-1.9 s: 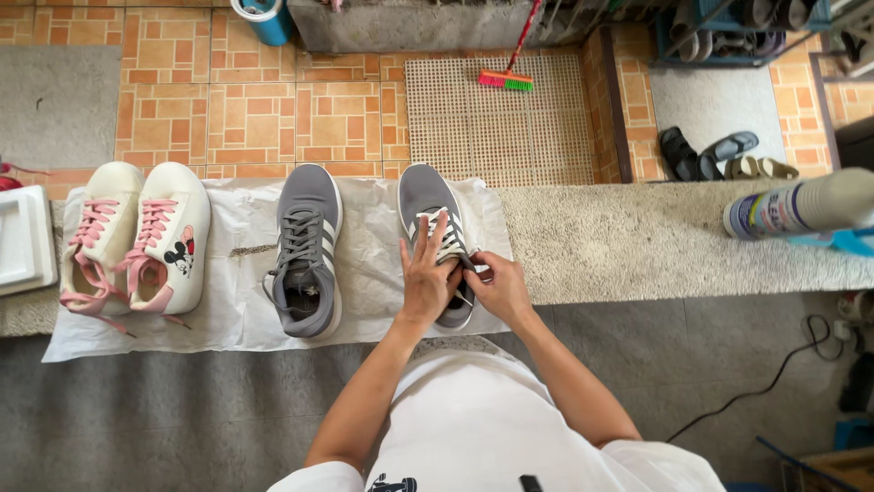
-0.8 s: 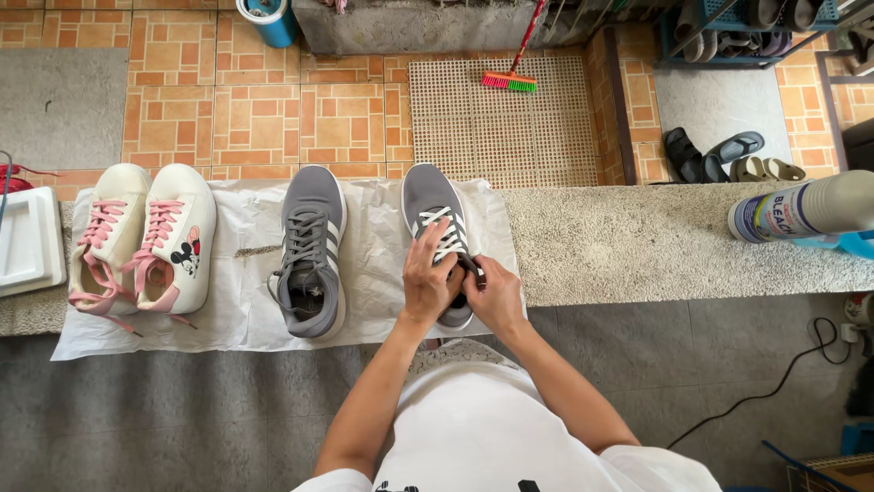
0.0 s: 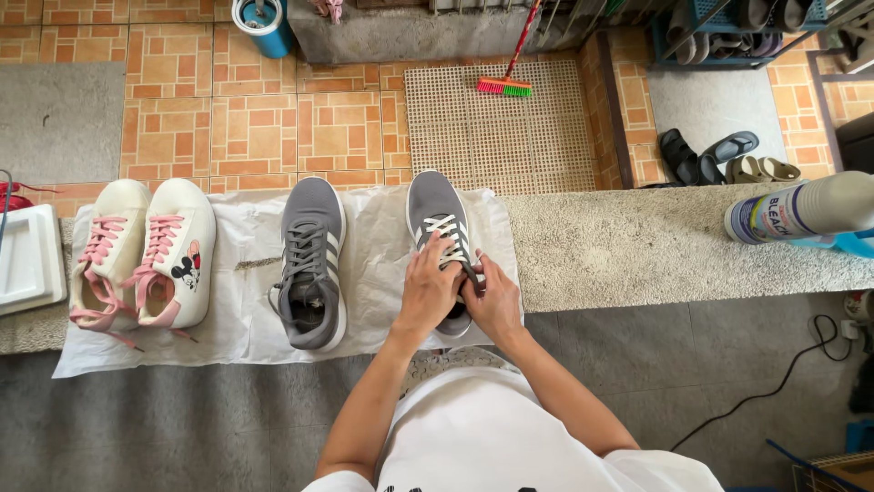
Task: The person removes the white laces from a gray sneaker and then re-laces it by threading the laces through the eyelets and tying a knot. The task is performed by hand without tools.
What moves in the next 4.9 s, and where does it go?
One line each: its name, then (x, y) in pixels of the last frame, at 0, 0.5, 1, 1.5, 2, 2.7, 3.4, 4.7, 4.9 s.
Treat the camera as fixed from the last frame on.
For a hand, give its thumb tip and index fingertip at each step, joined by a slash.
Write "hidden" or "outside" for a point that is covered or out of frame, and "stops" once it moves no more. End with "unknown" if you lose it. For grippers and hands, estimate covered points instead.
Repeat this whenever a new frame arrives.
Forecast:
left hand: (459, 276)/(458, 270) (453, 272)/(452, 273) (458, 278)/(458, 268) (459, 276)/(457, 266) (451, 278)/(448, 273) (440, 328)/(437, 320) (395, 239)/(409, 233) (433, 218)/(434, 212) (429, 224)/(425, 216)
right hand: (469, 281)/(478, 252) (469, 279)/(480, 247) (469, 279)/(475, 246) (467, 282)/(477, 251) (466, 281)/(467, 262) (463, 286)/(467, 269) (450, 219)/(444, 214) (448, 215)/(448, 206) (459, 232)/(459, 211)

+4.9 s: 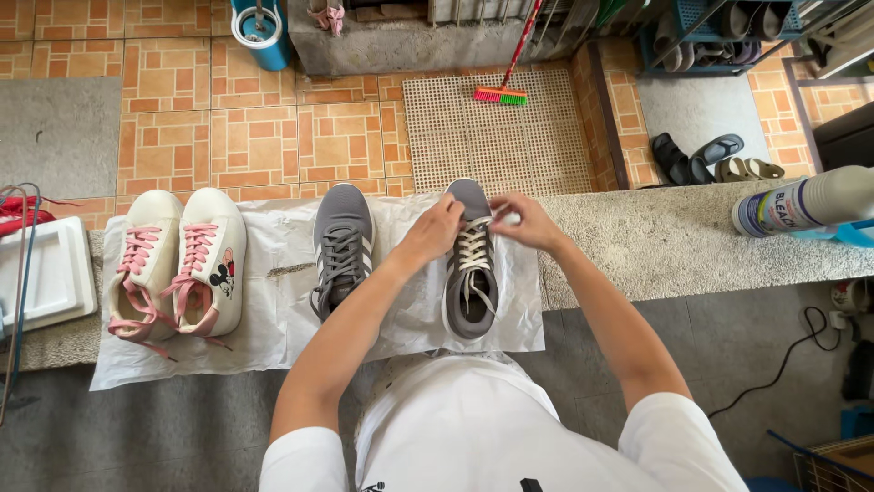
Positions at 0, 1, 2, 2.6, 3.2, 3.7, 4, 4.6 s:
left hand: (462, 222)/(459, 214) (458, 224)/(461, 221) (459, 223)/(460, 219) (461, 220)/(460, 222) (460, 221)/(460, 217) (458, 222)/(468, 206) (457, 220)/(469, 213) (445, 214)/(446, 212)
right hand: (491, 228)/(489, 208) (516, 200)/(513, 197) (489, 217)/(495, 205) (521, 187)/(519, 191) (476, 239)/(489, 230) (491, 266)/(493, 230) (492, 269)/(495, 234) (478, 262)/(493, 235)

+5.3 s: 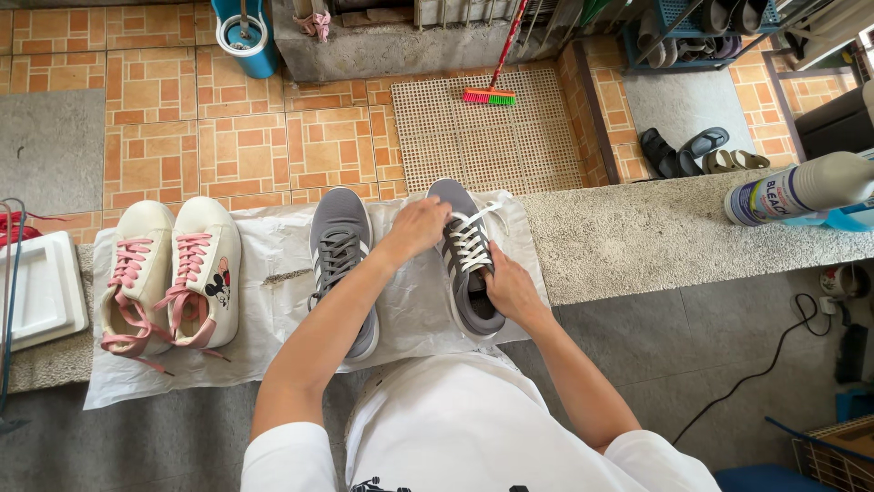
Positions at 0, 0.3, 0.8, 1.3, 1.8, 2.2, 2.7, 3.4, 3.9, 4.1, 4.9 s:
left hand: (444, 218)/(442, 219) (422, 192)/(419, 193) (457, 220)/(433, 220) (450, 221)/(454, 216) (415, 206)/(395, 184) (497, 268)/(466, 241) (505, 273)/(466, 241) (498, 270)/(461, 243) stops
right hand: (486, 270)/(495, 242) (496, 274)/(503, 246) (496, 273)/(506, 240) (500, 273)/(507, 241) (498, 280)/(505, 245) (491, 235)/(483, 227) (496, 242)/(484, 228) (491, 243)/(485, 229) (491, 247)/(506, 217) (484, 240)/(491, 228) (491, 244)/(488, 227)

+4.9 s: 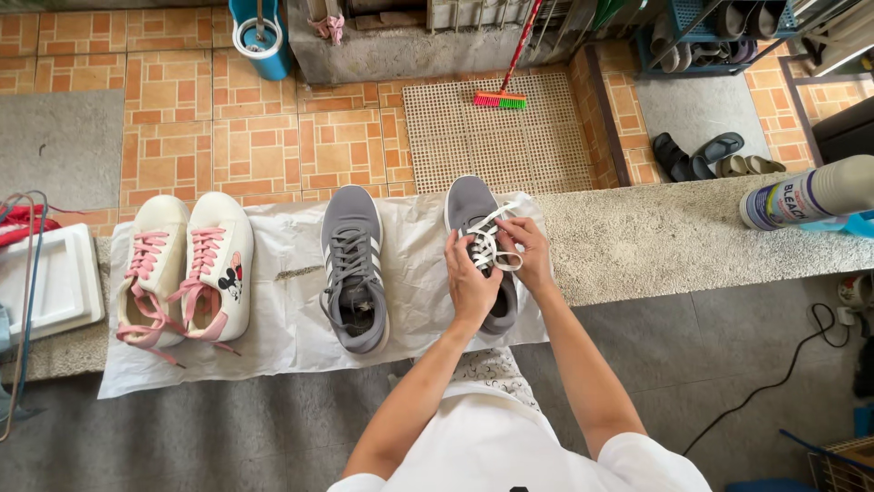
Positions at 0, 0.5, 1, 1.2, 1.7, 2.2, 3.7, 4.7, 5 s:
left hand: (500, 261)/(470, 236) (496, 263)/(467, 235) (496, 259)/(468, 233) (496, 260)/(463, 234) (505, 260)/(455, 235) stops
right hand: (499, 234)/(496, 218) (509, 218)/(506, 217) (506, 220)/(498, 214) (528, 219)/(523, 213) (465, 227)/(466, 221) (462, 232)/(473, 221) (502, 172)/(514, 175) (460, 218)/(455, 225) (459, 206)/(456, 215)

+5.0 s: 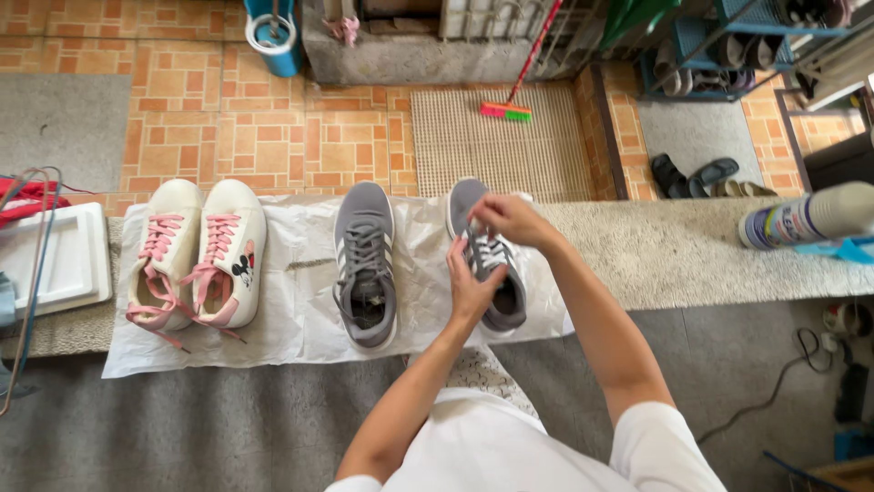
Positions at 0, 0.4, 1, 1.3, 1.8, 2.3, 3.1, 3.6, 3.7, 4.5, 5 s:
left hand: (505, 265)/(463, 237) (471, 235)/(466, 234) (441, 226)/(443, 234) (478, 163)/(482, 161) (480, 238)/(482, 230) (483, 238)/(487, 230) (488, 241)/(494, 229) (487, 239)/(490, 213) (485, 237)/(490, 214) (496, 245)/(489, 218) (495, 250)/(491, 217)
right hand: (475, 210)/(471, 218) (508, 188)/(505, 183) (488, 203)/(482, 195) (503, 246)/(504, 232) (507, 245)/(505, 236) (514, 202)/(504, 193) (506, 240)/(503, 234) (511, 239)/(501, 232) (507, 239)/(500, 231) (500, 240)/(496, 230) (516, 243)/(510, 214)

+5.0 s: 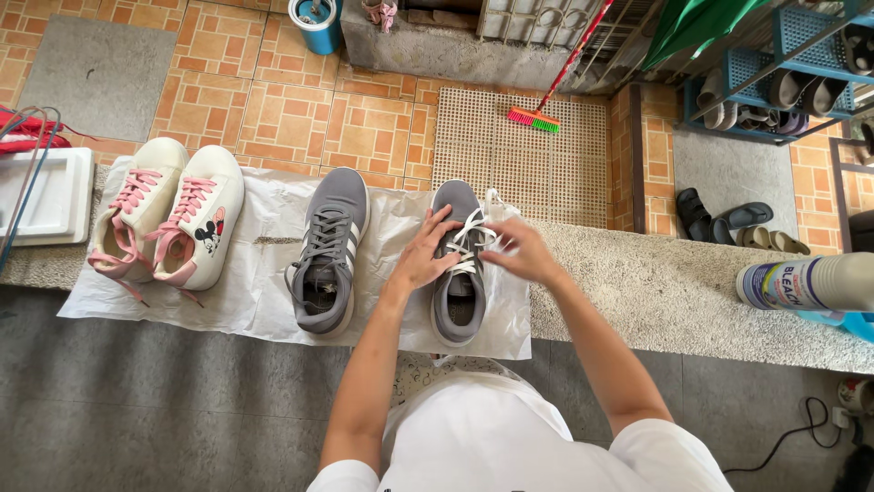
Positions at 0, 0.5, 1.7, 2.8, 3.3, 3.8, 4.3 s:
white shoelace: (464, 246) (462, 246) (461, 247) (460, 258) (443, 252) (447, 257) (451, 262)
left hand: (458, 260)/(461, 225) (466, 259)/(456, 225) (462, 255)/(452, 221) (450, 245)/(455, 238) (432, 173)/(434, 178) (433, 196)/(431, 201) (436, 239)/(434, 240)
right hand: (482, 256)/(482, 226) (503, 232)/(501, 238) (509, 254)/(519, 270) (474, 284)/(483, 283) stops

